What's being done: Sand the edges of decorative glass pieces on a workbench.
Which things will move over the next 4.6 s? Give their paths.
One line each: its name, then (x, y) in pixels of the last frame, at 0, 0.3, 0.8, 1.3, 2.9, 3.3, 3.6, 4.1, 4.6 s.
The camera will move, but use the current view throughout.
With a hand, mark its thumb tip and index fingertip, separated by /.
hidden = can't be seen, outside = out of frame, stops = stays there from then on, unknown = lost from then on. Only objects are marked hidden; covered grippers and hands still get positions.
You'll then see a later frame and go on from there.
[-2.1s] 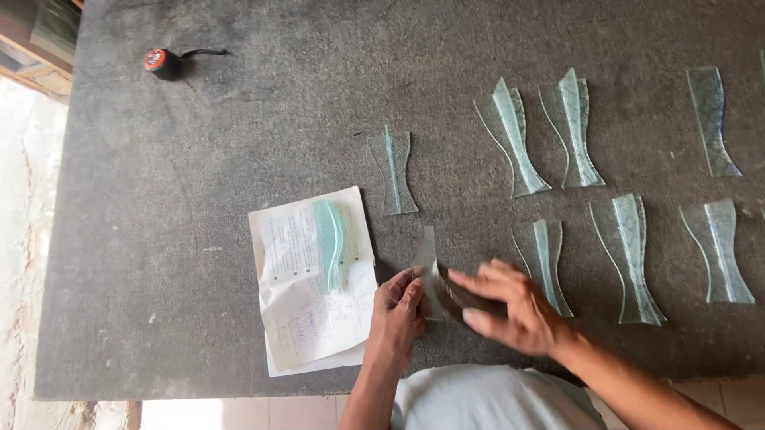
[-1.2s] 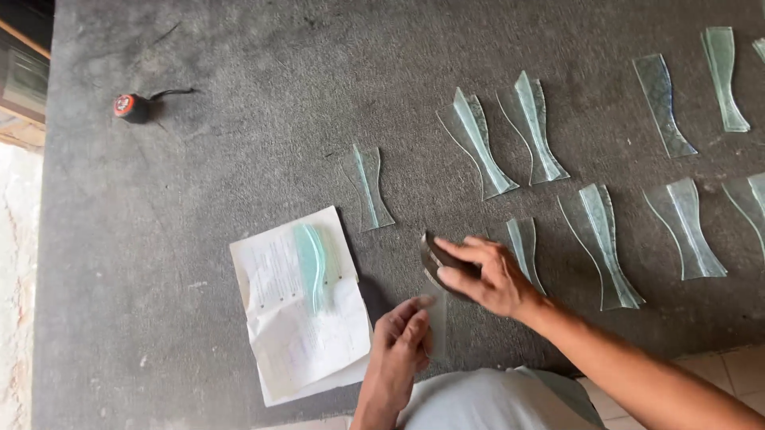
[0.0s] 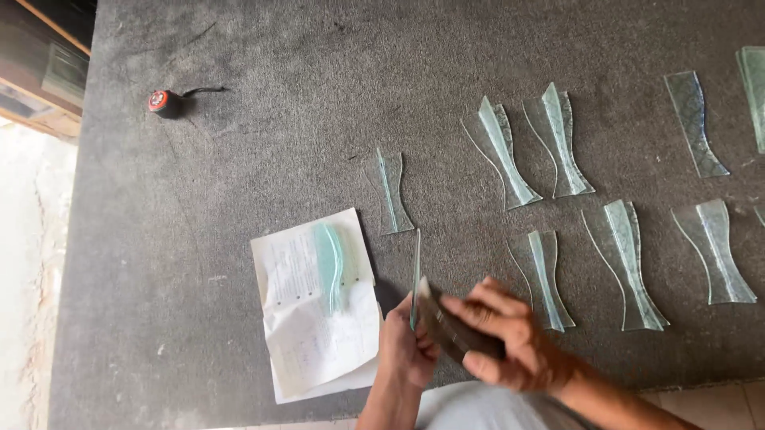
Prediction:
curved clear glass piece: (416, 282) (435, 292) (443, 299) (431, 282) (411, 299) (411, 299) (432, 285) (420, 295) (419, 283)
dark curved sanding stone: (454, 327) (447, 313) (478, 234) (483, 269) (544, 296) (496, 310) (512, 315) (509, 326) (494, 317)
left hand: (409, 291)/(419, 311) (439, 311)/(442, 328) (429, 312)/(432, 334) (435, 314)/(435, 319) unknown
right hand: (470, 363)/(437, 302) (453, 336)/(430, 296) (477, 233)/(465, 210) (480, 283)/(473, 242) (552, 299)/(552, 257) (502, 320)/(493, 275) (522, 333)/(516, 291) (512, 334)/(507, 292) (500, 324)/(479, 282)

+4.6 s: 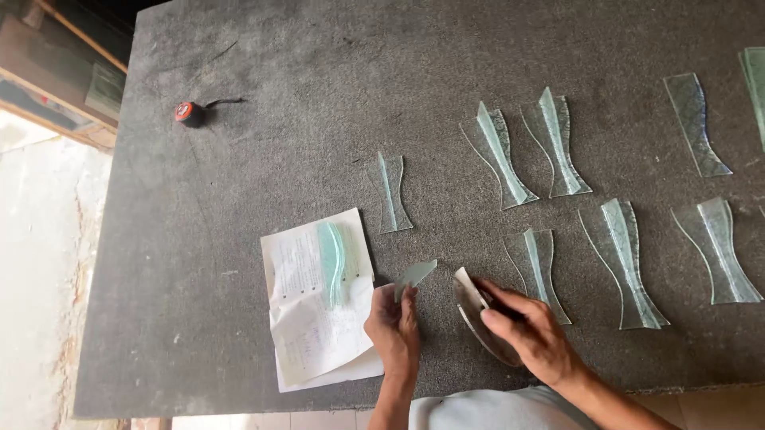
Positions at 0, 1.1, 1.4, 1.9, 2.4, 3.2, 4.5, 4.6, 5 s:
curved clear glass piece: (412, 279) (431, 275) (414, 294) (418, 290) (421, 275) (421, 283) (425, 295) (422, 285) (427, 300)
dark curved sanding stone: (484, 314) (432, 298) (447, 280) (452, 281) (466, 283) (524, 263) (442, 368) (439, 329) (444, 318)
left hand: (410, 289)/(409, 288) (432, 304)/(425, 288) (415, 311)/(411, 291) (409, 300)/(411, 285) (412, 290)/(419, 274) (381, 278)/(398, 278) (429, 278)/(439, 260) (428, 277)/(439, 262) (429, 282)/(444, 266)
right hand: (489, 320)/(472, 281) (434, 294)/(418, 274) (441, 284)/(431, 289) (453, 268)/(429, 273) (478, 256)/(434, 254) (541, 246)/(520, 270) (460, 374)/(416, 332) (458, 354)/(418, 314) (461, 325)/(426, 283)

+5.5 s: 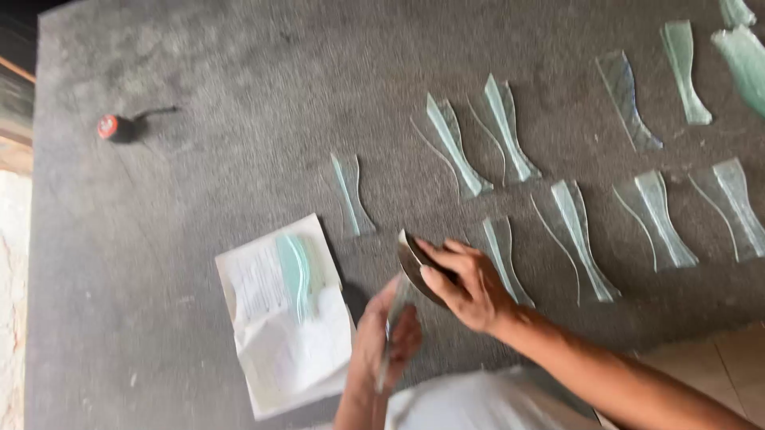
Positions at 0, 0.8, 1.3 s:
curved clear glass piece: (391, 328) (414, 292) (401, 296)
dark curved sanding stone: (421, 269) (452, 266) (424, 252)
left hand: (397, 293)/(419, 295) (411, 280)/(431, 281) (399, 302)/(412, 296)
right hand: (425, 295)/(403, 258) (450, 274)/(434, 251) (423, 253)/(413, 237)

